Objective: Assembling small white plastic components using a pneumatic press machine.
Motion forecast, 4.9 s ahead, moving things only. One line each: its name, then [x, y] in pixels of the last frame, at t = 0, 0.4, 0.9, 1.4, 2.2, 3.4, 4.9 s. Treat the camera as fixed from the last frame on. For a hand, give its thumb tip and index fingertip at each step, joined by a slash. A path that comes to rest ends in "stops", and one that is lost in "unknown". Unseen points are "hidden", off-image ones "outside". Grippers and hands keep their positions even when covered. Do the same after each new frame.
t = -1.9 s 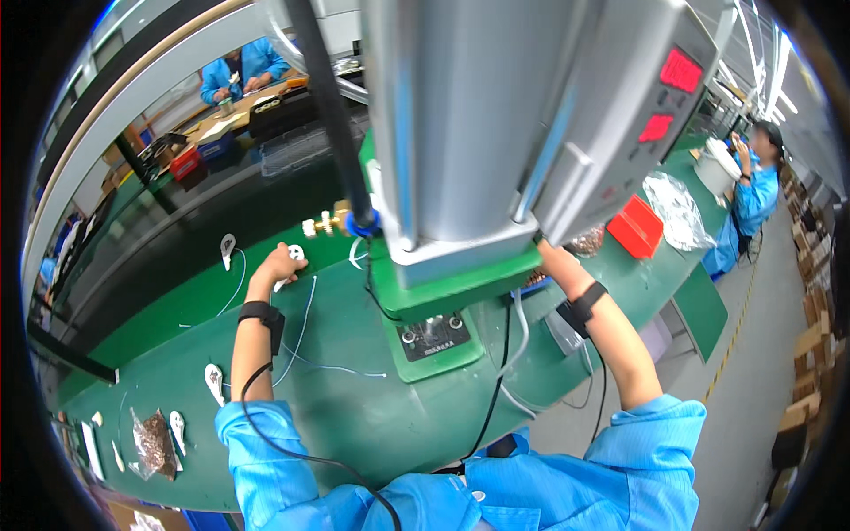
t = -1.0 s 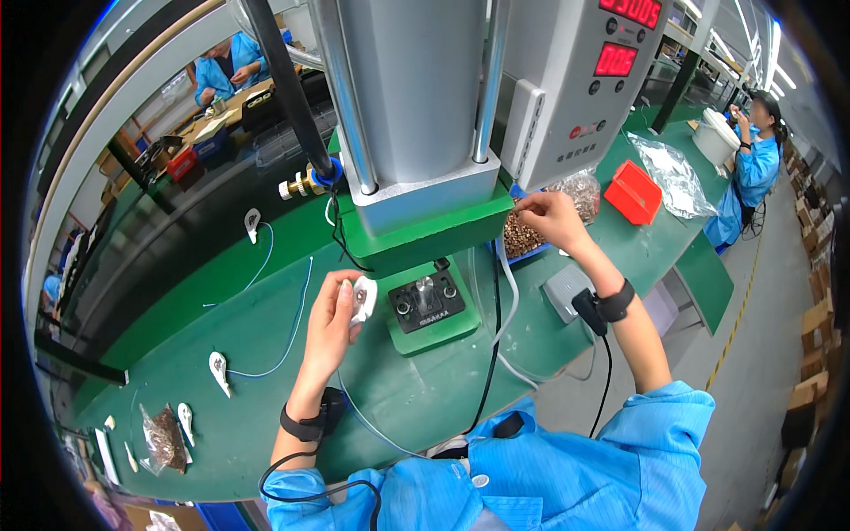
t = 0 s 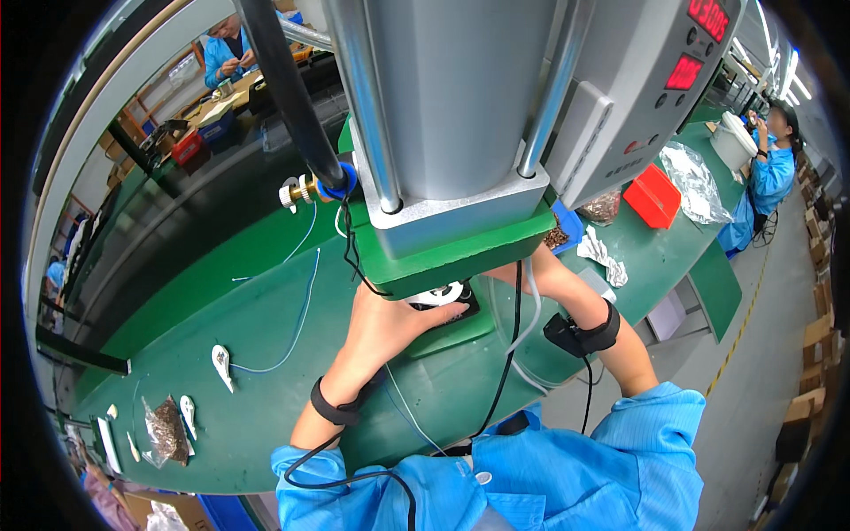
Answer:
white plastic part with blue wire: [437, 295] [440, 299] [440, 299] [437, 303] [431, 298] [318, 175] hidden
left hand: [460, 309]/[438, 264] [460, 316]/[437, 273] [461, 316]/[435, 272] [417, 320]/[406, 284] [416, 314]/[397, 307] [303, 207]/[289, 200] [357, 228]/[340, 215]
right hand: [467, 267]/[461, 246] [451, 281]/[441, 256] [451, 284]/[443, 267] [585, 276]/[601, 231] [572, 295]/[595, 250] [572, 291]/[590, 241] [541, 228]/[540, 225]

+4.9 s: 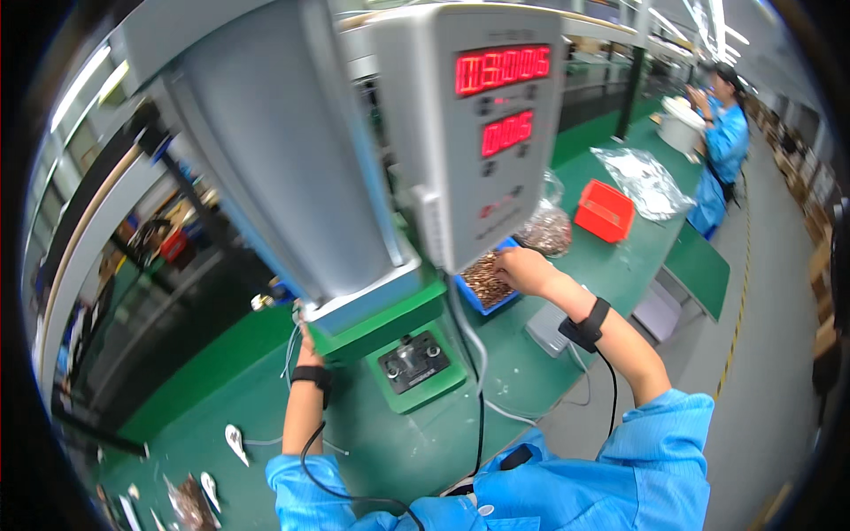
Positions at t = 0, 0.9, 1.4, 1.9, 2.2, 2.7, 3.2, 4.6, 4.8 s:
white plastic part with blue wire: hidden [393, 354] [406, 351] [408, 353] [422, 349] [427, 355] [431, 360] [411, 360] [418, 357]
left hand: [335, 309]/[318, 300] [417, 376]/[387, 338] [424, 369]/[396, 340] [420, 363]/[397, 336] [423, 362]/[405, 339] [424, 367]/[399, 349] [420, 368]/[403, 352] [389, 389]/[377, 353] [390, 381]/[382, 347]
right hand: [498, 275]/[497, 272] [536, 285]/[533, 279] [542, 305]/[540, 297] [512, 310]/[506, 302] [462, 316]/[457, 306] [415, 346]/[408, 336] [418, 347]/[414, 341] [519, 290]/[507, 254] [497, 278]/[495, 268]

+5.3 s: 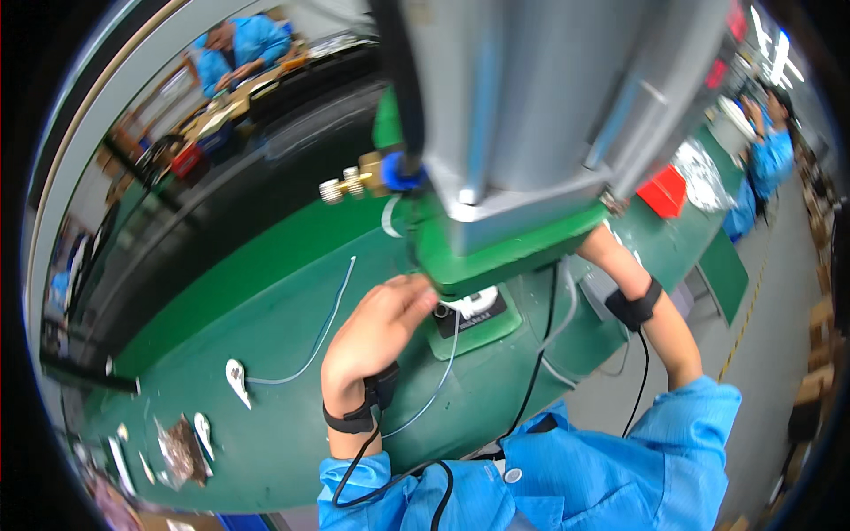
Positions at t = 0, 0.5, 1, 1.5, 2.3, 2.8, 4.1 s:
white plastic part with blue wire: [471, 301] [346, 192] [352, 152] [352, 152] hidden hidden hidden
white plastic part with blue wire: [236, 378] [236, 378] [250, 382] hidden hidden hidden [479, 302]
left hand: [425, 302]/[430, 293] [351, 226]/[306, 204] [243, 354]/[226, 363] [449, 262]/[445, 241] [520, 290]/[507, 270] [513, 296]/[488, 291] [480, 312]/[454, 278]
right hand: [549, 229]/[552, 223] [574, 227]/[566, 219] [585, 226]/[581, 206] [592, 250]/[589, 241] [586, 261]/[581, 252] [597, 262]/[597, 255] [581, 264]/[578, 255]

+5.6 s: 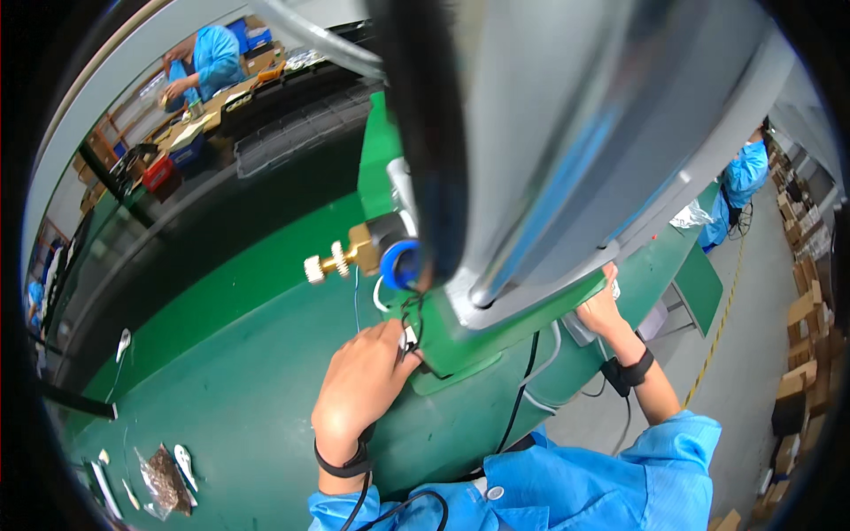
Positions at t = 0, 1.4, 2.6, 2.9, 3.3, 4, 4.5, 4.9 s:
white plastic part with blue wire: [408, 340] [436, 346] [375, 305] [324, 313] [295, 227] [335, 236] stops
left hand: [421, 354]/[402, 338] [389, 358]/[370, 333] [356, 318]/[352, 325] [304, 318]/[298, 329] [304, 239]/[287, 253] unknown
right hand: [569, 286]/[582, 246] [556, 310]/[568, 266] [562, 305]/[574, 261] [570, 305]/[584, 264] [567, 299]/[582, 257] [563, 297]/[580, 256] [563, 298]/[582, 261] [553, 285]/[574, 251]

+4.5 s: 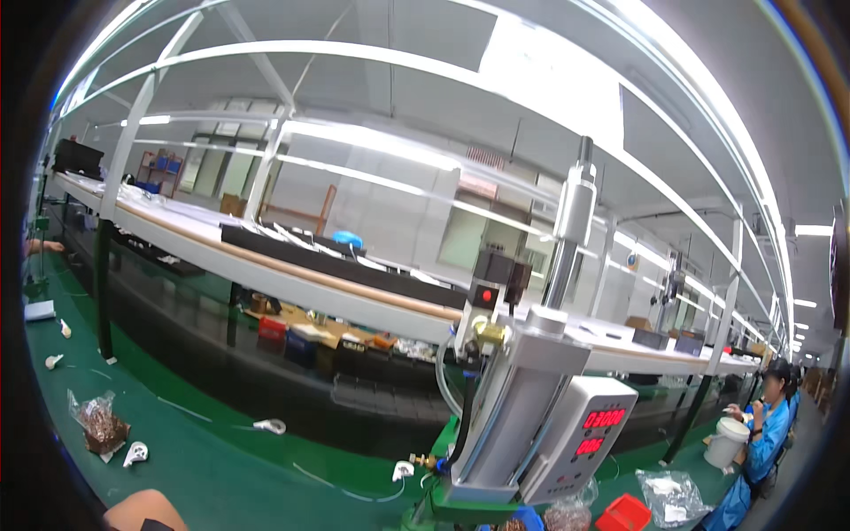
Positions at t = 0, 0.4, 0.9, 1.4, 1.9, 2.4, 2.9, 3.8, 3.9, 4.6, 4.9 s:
white plastic part with blue wire: [271, 426] [271, 426] [271, 426] [271, 426] [271, 426] [271, 426] [372, 458] outside outside outside outside

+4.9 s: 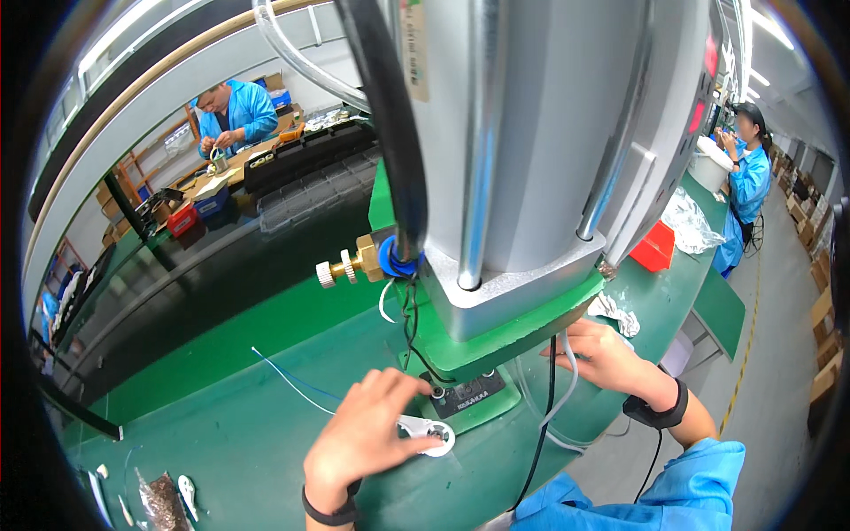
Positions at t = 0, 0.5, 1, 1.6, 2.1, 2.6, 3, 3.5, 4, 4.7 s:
white plastic part with blue wire: [432, 435] [419, 455] [464, 388] hidden hidden hidden hidden hidden [466, 386] [455, 374]
left hand: [439, 441]/[425, 398] [422, 479]/[415, 440] [460, 403]/[435, 360] [474, 392]/[445, 360] [471, 399]/[438, 367] [476, 396]/[442, 360] [447, 403]/[427, 378] [478, 396]/[446, 376] [475, 398]/[444, 373] [426, 378]/[416, 369]
right hand: [557, 365]/[550, 353] [561, 381]/[555, 371] [566, 378]/[563, 369] [521, 369]/[520, 356] [474, 369]/[468, 350] [496, 365]/[488, 342] [586, 349]/[588, 308] [580, 355]/[585, 309] [587, 347]/[596, 301] [596, 348]/[607, 299]

